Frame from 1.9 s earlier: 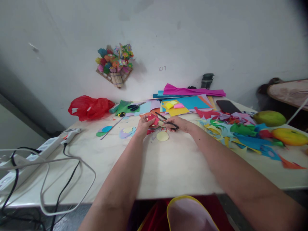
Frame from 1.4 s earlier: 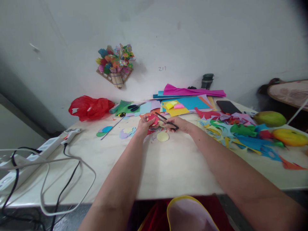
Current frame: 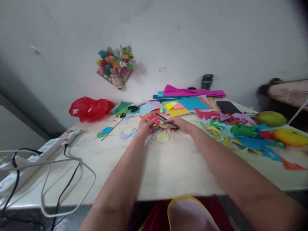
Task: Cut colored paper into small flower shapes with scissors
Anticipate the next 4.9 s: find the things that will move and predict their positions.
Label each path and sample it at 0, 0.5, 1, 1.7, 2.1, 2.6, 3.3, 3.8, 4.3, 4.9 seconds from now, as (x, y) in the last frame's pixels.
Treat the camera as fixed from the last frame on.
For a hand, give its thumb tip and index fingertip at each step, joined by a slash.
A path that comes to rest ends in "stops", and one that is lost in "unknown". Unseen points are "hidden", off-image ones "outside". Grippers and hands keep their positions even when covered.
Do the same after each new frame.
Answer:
red paper flower cutout: (154, 121) (154, 120) (154, 119) (154, 119) (154, 119) (153, 119) (153, 120) (153, 119) (154, 120) (161, 127)
left hand: (158, 118)/(156, 120) (157, 116)/(156, 118) (157, 115)/(155, 117) (156, 116)/(154, 117) (156, 116)/(153, 118) (157, 116)/(154, 118) (156, 115)/(154, 118) (155, 115)/(154, 117) (156, 117)/(154, 119) (164, 125)/(162, 126)
right hand: (163, 126)/(162, 127) (163, 126)/(162, 125) (160, 125)/(162, 126) (158, 122)/(161, 125) (158, 121)/(160, 125) (157, 121)/(160, 125) (157, 122)/(159, 125) (156, 123)/(158, 125) (157, 121)/(161, 120) (162, 121)/(163, 117)

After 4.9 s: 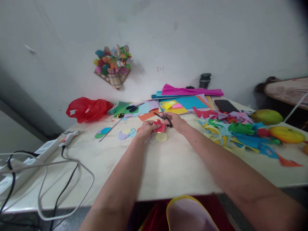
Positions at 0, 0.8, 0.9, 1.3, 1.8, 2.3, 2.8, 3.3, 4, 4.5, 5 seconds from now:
red paper flower cutout: (159, 126) (154, 122) (154, 122) (157, 124) (157, 122) (151, 119) stops
left hand: (163, 125)/(161, 125) (159, 120)/(157, 121) (159, 120)/(157, 121) (162, 123)/(159, 124) (161, 121)/(159, 122) (154, 117)/(152, 119) stops
right hand: (160, 121)/(161, 117) (159, 121)/(162, 116) (159, 120)/(162, 116) (160, 120)/(162, 114) (161, 118)/(163, 114) (157, 121)/(161, 119) (157, 127)/(160, 126) stops

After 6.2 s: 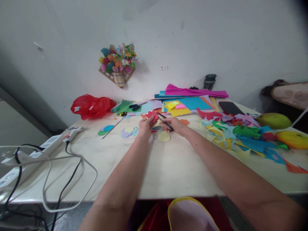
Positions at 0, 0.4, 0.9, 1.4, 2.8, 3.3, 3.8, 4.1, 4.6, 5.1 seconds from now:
black-handled scissors: (164, 119) (164, 119) (164, 119) (164, 119) (164, 118) (169, 114) (168, 114) (166, 115) (165, 116) (166, 119)
red paper flower cutout: (153, 117) (154, 117) (155, 118) (157, 118) (156, 117) (162, 125) (162, 125) (159, 121) (156, 119) (155, 119)
left hand: (155, 115)/(154, 116) (155, 115)/(153, 116) (156, 116)/(153, 119) (157, 116)/(154, 118) (156, 117)/(154, 119) (163, 124)/(160, 125) (163, 124)/(160, 125) (161, 122)/(160, 122) (158, 120)/(156, 120) (157, 119)/(155, 119)
right hand: (158, 127)/(160, 125) (158, 127)/(161, 125) (159, 125)/(161, 124) (160, 123)/(163, 124) (159, 122)/(162, 122) (164, 119)/(165, 116) (164, 121)/(166, 116) (163, 122)/(165, 117) (162, 123)/(164, 119) (162, 122)/(166, 126)

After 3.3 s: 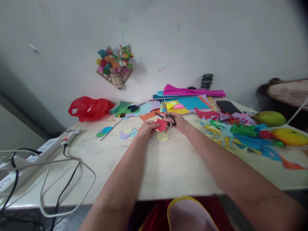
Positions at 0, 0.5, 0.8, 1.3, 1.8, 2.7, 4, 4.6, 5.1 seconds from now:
black-handled scissors: (167, 114) (166, 115) (164, 116) (164, 117) (165, 120) stops
red paper flower cutout: (161, 126) (160, 126) (158, 122) (154, 120) stops
left hand: (161, 124)/(158, 125) (161, 125)/(159, 125) (159, 123)/(158, 122) (156, 120)/(154, 120) (155, 119)/(153, 119) stops
right hand: (163, 120)/(163, 117) (162, 121)/(164, 117) (161, 122)/(163, 117) (161, 123)/(162, 120) (160, 122)/(164, 126) (160, 126)/(163, 128) (160, 127)/(163, 128) stops

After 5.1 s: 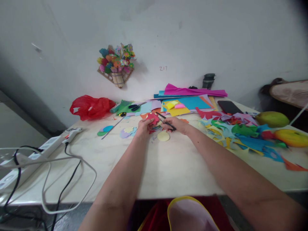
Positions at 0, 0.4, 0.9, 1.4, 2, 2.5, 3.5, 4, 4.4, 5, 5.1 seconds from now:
black-handled scissors: (165, 120) (165, 120) (164, 120) (164, 119) (162, 119) (164, 116) (167, 114) (168, 114) (165, 115) (165, 119) (165, 119)
red paper flower cutout: (154, 119) (154, 119) (154, 119) (155, 120) (156, 119) (156, 120) (160, 124) (161, 125) (158, 122) (154, 119) (154, 119)
left hand: (154, 119)/(154, 118) (154, 119)/(154, 118) (155, 119)/(154, 118) (156, 119)/(155, 119) (156, 119)/(154, 120) (157, 120)/(155, 120) (162, 125)/(159, 124) (162, 125)/(161, 125) (161, 122)/(159, 122) (157, 119)/(154, 119) (156, 119)/(154, 119)
right hand: (161, 128)/(162, 126) (160, 128)/(162, 126) (159, 127)/(162, 125) (158, 125)/(161, 124) (157, 125)/(161, 125) (160, 120)/(162, 121) (164, 121)/(164, 115) (164, 120)/(165, 115) (163, 121)/(164, 116) (162, 124)/(163, 123) (161, 124)/(163, 125)

